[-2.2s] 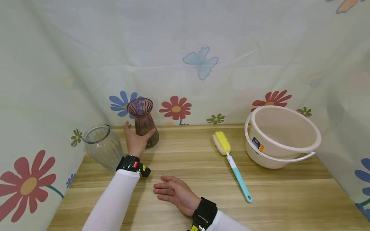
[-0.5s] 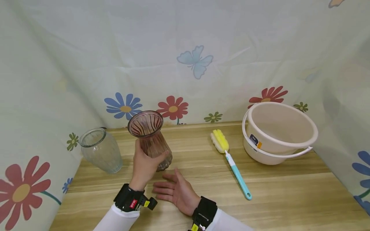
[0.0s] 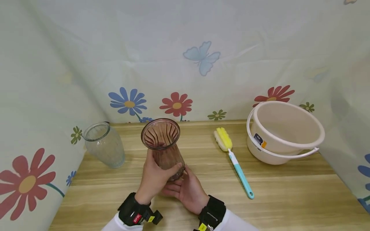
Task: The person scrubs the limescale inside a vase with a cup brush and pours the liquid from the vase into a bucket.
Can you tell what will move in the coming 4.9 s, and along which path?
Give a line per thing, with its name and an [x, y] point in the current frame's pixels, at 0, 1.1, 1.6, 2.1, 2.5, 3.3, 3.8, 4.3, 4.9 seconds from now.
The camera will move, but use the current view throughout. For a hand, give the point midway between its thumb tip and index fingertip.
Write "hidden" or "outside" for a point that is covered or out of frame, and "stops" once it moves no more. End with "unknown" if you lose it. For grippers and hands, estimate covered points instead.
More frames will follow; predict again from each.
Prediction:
purple ribbed glass vase: [165, 150] [201, 161] [200, 163] stops
yellow sponge cup brush with teal handle: [234, 160] [234, 160] [234, 160] [234, 160] [234, 160] [234, 160] [234, 161] [236, 158] [238, 147]
left hand: [175, 150] [207, 161] [206, 164] [205, 165] [204, 165] [204, 167] stops
right hand: [181, 165] [215, 180] [212, 183] [211, 183] [211, 184] [231, 170] [242, 172] [248, 170] [255, 157]

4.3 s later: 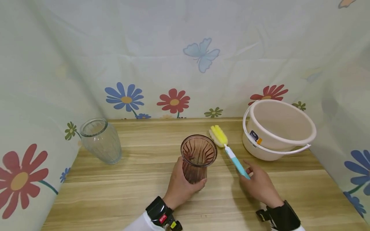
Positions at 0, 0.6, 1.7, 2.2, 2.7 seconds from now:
yellow sponge cup brush with teal handle: [232, 155] [235, 143] [264, 127] [289, 126] [315, 124]
right hand: [244, 166] [250, 153] [308, 131] unknown

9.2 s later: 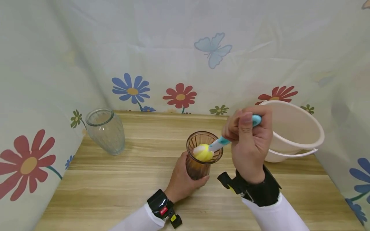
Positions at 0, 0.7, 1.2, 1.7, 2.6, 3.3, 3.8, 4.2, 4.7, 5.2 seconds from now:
yellow sponge cup brush with teal handle: [220, 143] [208, 152] [207, 152] [206, 153] [209, 151] [212, 143] [213, 144] [207, 148] [201, 152] [203, 151]
right hand: [243, 118] [208, 128] [208, 132] [205, 134] [216, 128] [224, 118] [226, 120] [216, 125] [204, 132] [208, 131]

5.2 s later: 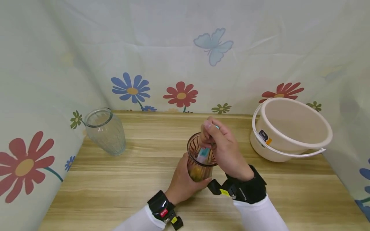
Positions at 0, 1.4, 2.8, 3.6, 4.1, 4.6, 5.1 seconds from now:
yellow sponge cup brush with teal handle: [205, 151] [224, 147] [205, 153] [212, 151] [217, 152] [207, 154] [205, 152]
right hand: [209, 130] [251, 133] [209, 135] [226, 134] [233, 139] [206, 137] [201, 136]

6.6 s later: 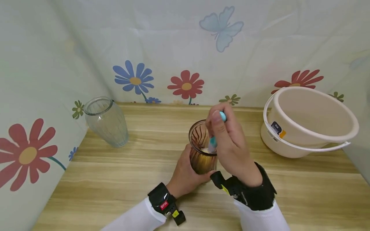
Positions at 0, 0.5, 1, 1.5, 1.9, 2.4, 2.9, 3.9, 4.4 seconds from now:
yellow sponge cup brush with teal handle: [213, 142] [212, 145] [213, 145] [216, 140] [207, 147] [205, 146] [212, 141] [216, 139] [212, 142]
right hand: [212, 118] [211, 123] [213, 121] [222, 114] [204, 123] [200, 125] [218, 112] [229, 107] [214, 113]

